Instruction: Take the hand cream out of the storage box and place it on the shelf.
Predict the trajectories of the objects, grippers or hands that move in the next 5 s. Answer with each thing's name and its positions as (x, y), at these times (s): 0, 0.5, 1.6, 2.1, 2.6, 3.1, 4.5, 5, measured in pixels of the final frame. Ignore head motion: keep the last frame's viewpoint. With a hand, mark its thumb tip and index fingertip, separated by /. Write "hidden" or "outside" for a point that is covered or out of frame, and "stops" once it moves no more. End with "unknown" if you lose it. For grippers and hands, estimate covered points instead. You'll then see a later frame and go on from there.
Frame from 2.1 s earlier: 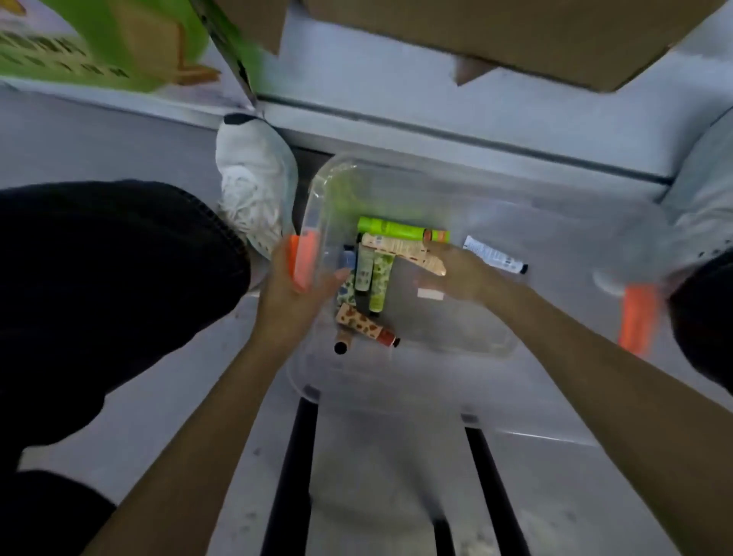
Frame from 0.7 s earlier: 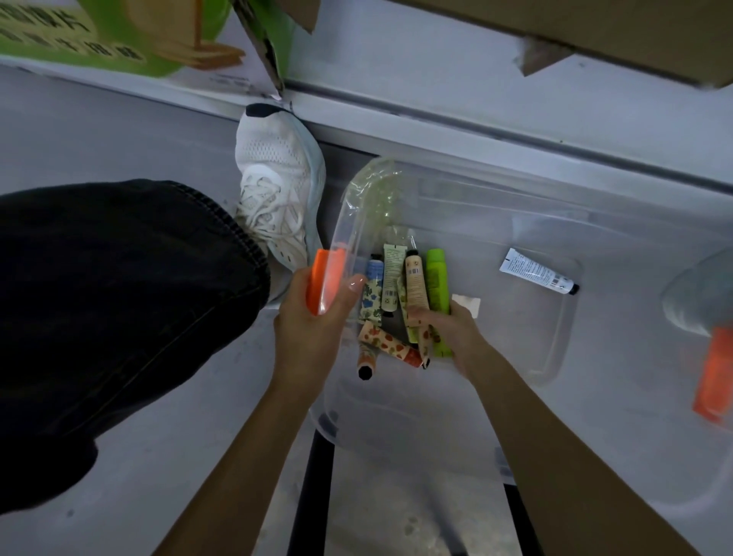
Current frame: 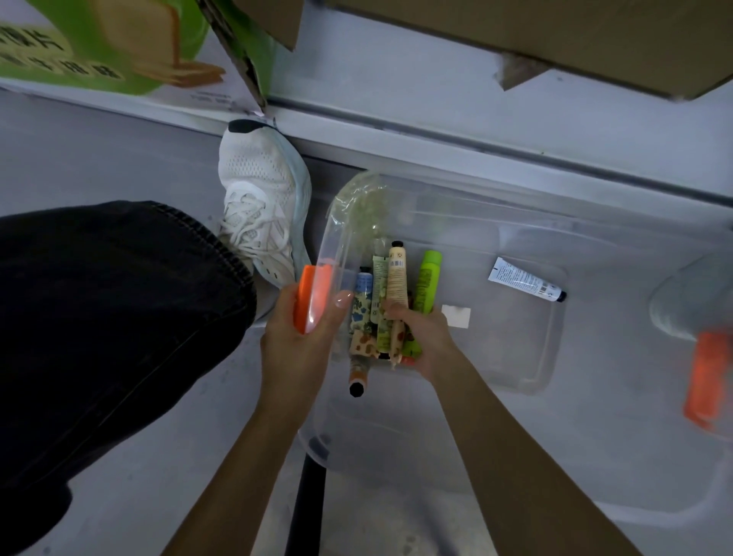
bright green tube: (424, 298) (425, 301) (622, 323) (687, 372) outside (650, 357) hidden hidden
strawberry hand cream tube: hidden (410, 308) (576, 332) (568, 454) (614, 443) (558, 428) hidden hidden
strawberry hand cream tube: (396, 298) (395, 304) (535, 313) (532, 276) (524, 392) (515, 442) hidden hidden
green leaf-print hand cream tube: (384, 327) (382, 329) (598, 529) outside outside outside hidden hidden
left hand: (356, 285)/(334, 285) (350, 288)/(333, 286) (590, 253)/(568, 291) (537, 243)/(586, 285) (596, 383)/(577, 360) (606, 478)/(581, 411) unknown
right hand: (379, 310)/(388, 302) (377, 318)/(400, 304) (497, 360)/(511, 294) (579, 400)/(563, 344) (632, 399)/(615, 345) (549, 386)/(542, 336) unknown

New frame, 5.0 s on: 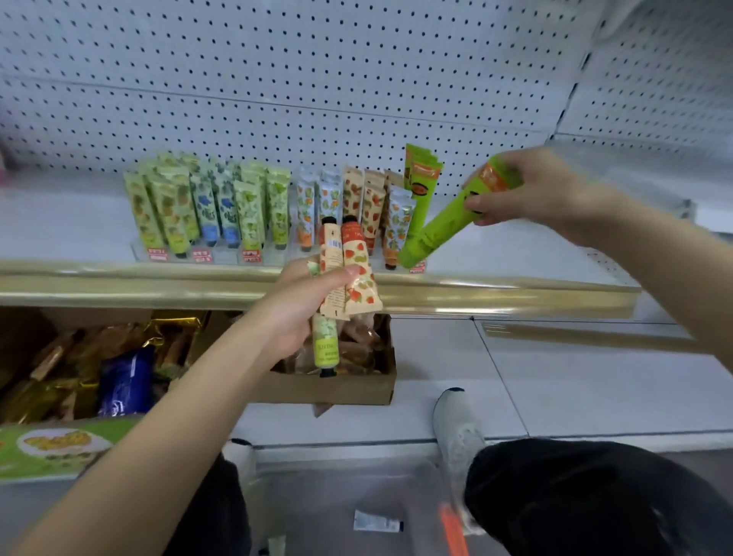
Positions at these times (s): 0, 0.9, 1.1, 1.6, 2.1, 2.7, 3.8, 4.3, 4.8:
bright green tube: (454, 218) (431, 208) (427, 216) (425, 216) (410, 211) stops
strawberry hand cream tube: (359, 268) (362, 249) (364, 253) (368, 248) (377, 265) (387, 230) (354, 203) (349, 211) (347, 215)
strawberry hand cream tube: (332, 269) (338, 248) (339, 253) (342, 248) (351, 265) (309, 265) (294, 249) (296, 246) (308, 248)
green leaf-print hand cream tube: (324, 332) (325, 304) (326, 309) (330, 309) (336, 327) (302, 326) (289, 304) stops
left hand: (360, 269)/(361, 266) (362, 248)/(364, 242) (362, 254)/(367, 249) (379, 246)/(368, 238) (378, 269)/(381, 257) (316, 244)/(336, 249) (294, 232)/(320, 231) (296, 230)/(322, 230) (310, 234)/(329, 238)
right hand: (467, 203)/(468, 194) (425, 193)/(440, 180) (421, 205)/(436, 189) (426, 207)/(437, 190) (380, 231)/(386, 248) (369, 216)/(366, 231) (351, 177)/(363, 177) (348, 190)/(356, 190) (346, 193)/(354, 191)

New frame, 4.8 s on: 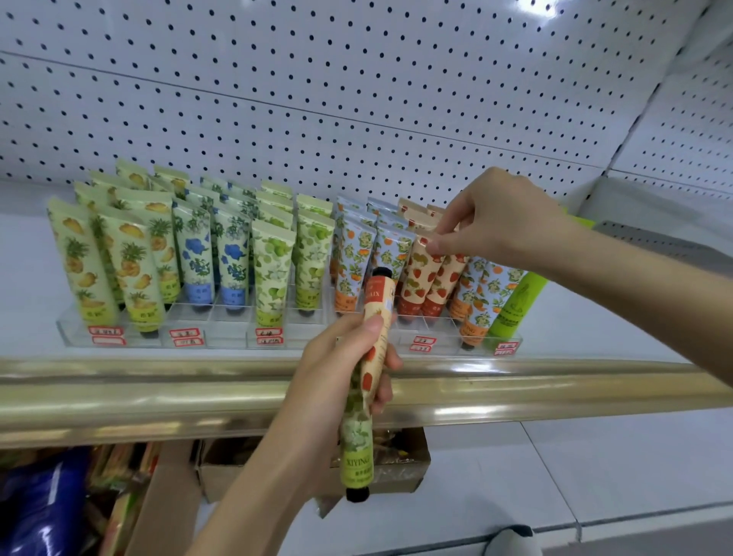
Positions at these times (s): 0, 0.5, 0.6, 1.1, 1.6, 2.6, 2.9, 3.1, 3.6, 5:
strawberry hand cream tube: (374, 335) (374, 340) (375, 339) (380, 369) (378, 382) (472, 287) (464, 292) (459, 298) (453, 296) (406, 312)
green leaf-print hand cream tube: (356, 436) (361, 438) (361, 436) (380, 450) (354, 458) (340, 466) (338, 468) (333, 470) (331, 469) (221, 346)
left hand: (384, 316)/(403, 316) (378, 312)/(401, 320) (380, 313)/(401, 315) (402, 346)/(386, 337) (371, 349)/(360, 328) (377, 362)/(380, 359) (378, 365)/(381, 360) (374, 365)/(376, 363) (364, 363)/(374, 352) (166, 468)/(205, 418)
right hand: (421, 244)/(437, 243) (430, 228)/(434, 221) (434, 228)/(440, 227) (402, 394)/(414, 389) (417, 395)/(436, 414) (476, 230)/(495, 242) (470, 245)/(486, 253) (460, 254)/(477, 264) (459, 249)/(472, 251) (166, 381)/(203, 350)

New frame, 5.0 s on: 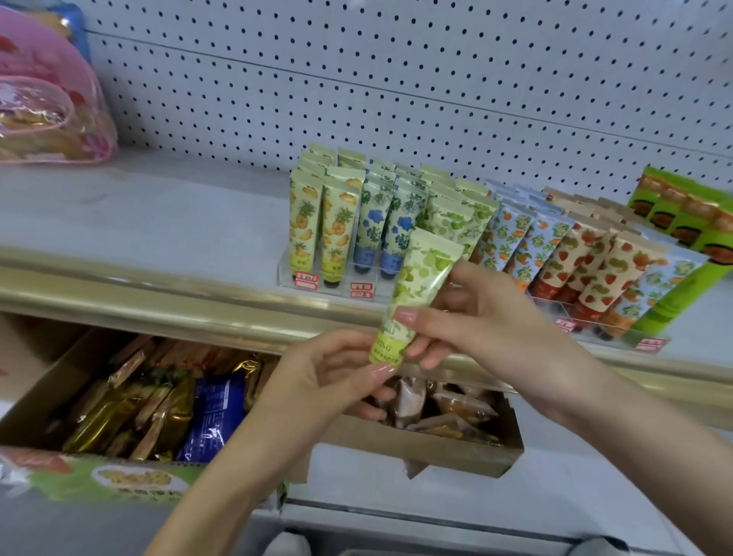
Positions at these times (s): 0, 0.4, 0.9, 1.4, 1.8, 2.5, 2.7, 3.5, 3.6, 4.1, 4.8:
green leaf-print hand cream tube: (415, 296) (440, 295) (505, 231) (474, 252) stops
left hand: (385, 378)/(397, 351) (414, 356)/(415, 329) (426, 353)/(397, 285) (425, 354)/(396, 288) (425, 355)/(393, 283) (464, 446)/(425, 358) (476, 520)/(438, 419) outside outside outside outside
right hand: (393, 312)/(401, 297) (476, 265)/(484, 282) (539, 192)/(535, 206) (491, 217)/(494, 234) (483, 221)/(489, 231) (527, 361)/(539, 275) (563, 443)/(567, 338) outside outside outside outside

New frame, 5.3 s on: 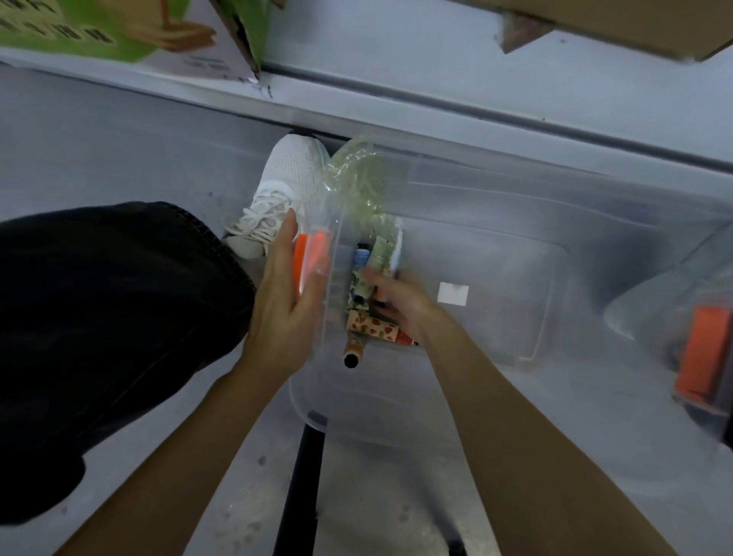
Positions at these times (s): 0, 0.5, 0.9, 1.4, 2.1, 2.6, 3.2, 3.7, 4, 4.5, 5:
orange-print light blue hand cream tube: (396, 250) (374, 251) (386, 259) hidden hidden hidden hidden hidden hidden hidden hidden
blue flower hand cream tube: (373, 269) (359, 258) (372, 258) hidden hidden hidden hidden hidden hidden hidden hidden
blue flower hand cream tube: (359, 269) (355, 299) (356, 312) (298, 447) hidden hidden hidden hidden hidden hidden hidden
left hand: (321, 254)/(289, 207) (319, 256)/(293, 210) (319, 244)/(290, 205) (480, 125)/(457, 168) unknown
right hand: (362, 272)/(368, 272) (351, 256)/(351, 259) (362, 260)/(357, 260) (344, 246)/(285, 204) unknown

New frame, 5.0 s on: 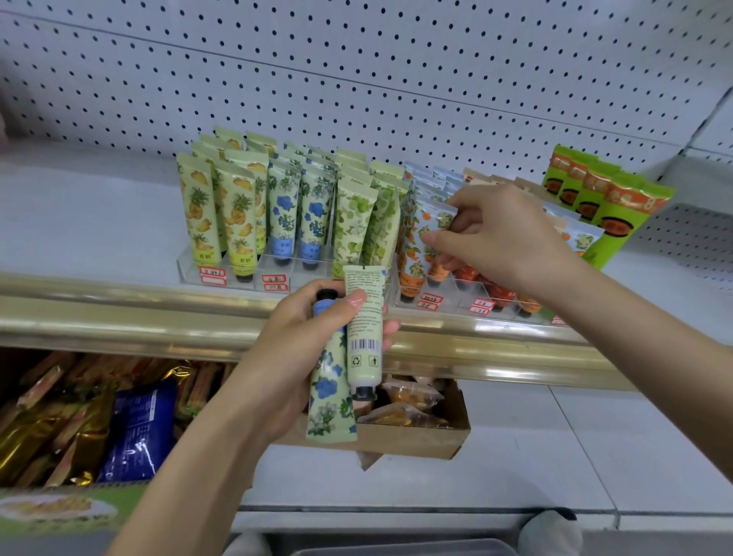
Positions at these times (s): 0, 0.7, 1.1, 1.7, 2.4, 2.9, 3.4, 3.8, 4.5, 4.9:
orange-print light blue hand cream tube: (423, 249) (391, 233) stops
blue flower hand cream tube: (364, 329) (354, 384) (312, 356) (274, 284) (274, 222) (268, 227) (267, 226) (251, 224) stops
blue flower hand cream tube: (329, 371) (294, 415) (229, 444) (191, 389) (183, 378) (150, 369) (171, 351) (199, 297) (297, 211) (309, 210)
left hand: (364, 293)/(373, 292) (386, 367)/(355, 349) (299, 379)/(323, 375) (237, 323)/(255, 307) (174, 300)/(168, 317) (156, 314)/(182, 291) (128, 307)/(171, 280) (131, 302)/(161, 278) (185, 265)/(145, 239) (220, 285)/(172, 241)
right hand: (425, 233)/(445, 230) (332, 299)/(364, 329) (312, 301)/(305, 296) (258, 237)/(294, 239) (269, 187)/(287, 181) (263, 197)/(278, 191) (258, 198)/(284, 194) (242, 224)/(274, 231) (309, 183)/(357, 191) (318, 168)/(345, 176)

